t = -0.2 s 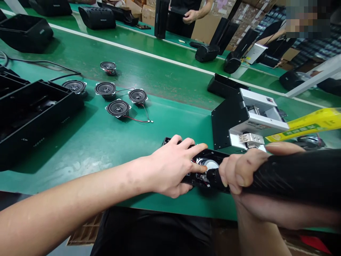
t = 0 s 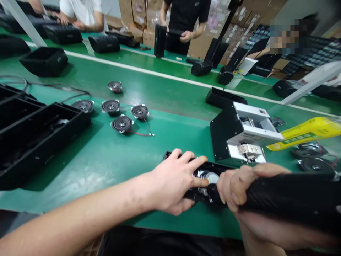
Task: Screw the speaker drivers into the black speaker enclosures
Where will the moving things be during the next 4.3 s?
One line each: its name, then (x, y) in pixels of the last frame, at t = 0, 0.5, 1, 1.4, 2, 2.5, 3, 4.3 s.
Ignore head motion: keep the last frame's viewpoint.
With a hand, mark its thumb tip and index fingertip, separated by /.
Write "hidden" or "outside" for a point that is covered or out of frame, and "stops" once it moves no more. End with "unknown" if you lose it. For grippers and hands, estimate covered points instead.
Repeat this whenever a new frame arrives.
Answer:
black electric screwdriver: hidden hidden outside outside outside (316, 190) (295, 184) hidden

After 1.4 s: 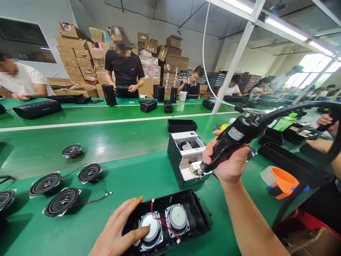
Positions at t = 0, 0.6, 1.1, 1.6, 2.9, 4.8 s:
black electric screwdriver: (232, 141) (258, 170) (191, 214) (190, 210) (254, 161) hidden
black speaker enclosure: (166, 223) (165, 230) (161, 228) (161, 227) (163, 229) (148, 240)
left hand: (135, 227)/(143, 203) outside/(151, 233) outside/(152, 237) outside/(151, 238) outside/(146, 233) outside/(148, 236)
right hand: (248, 147)/(214, 134) (327, 169)/(256, 132) (220, 227)/(188, 187) (218, 216)/(180, 186) (313, 176)/(247, 138) unknown

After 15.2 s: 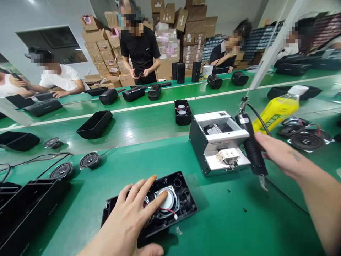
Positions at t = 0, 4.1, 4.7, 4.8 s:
black electric screwdriver: (251, 144) hidden (245, 153) (244, 154)
black speaker enclosure: (152, 210) (179, 213) (177, 210) (177, 210)
left hand: (153, 235)/(167, 193) outside/(196, 204) (193, 231)/(194, 205) (192, 231)/(193, 204)

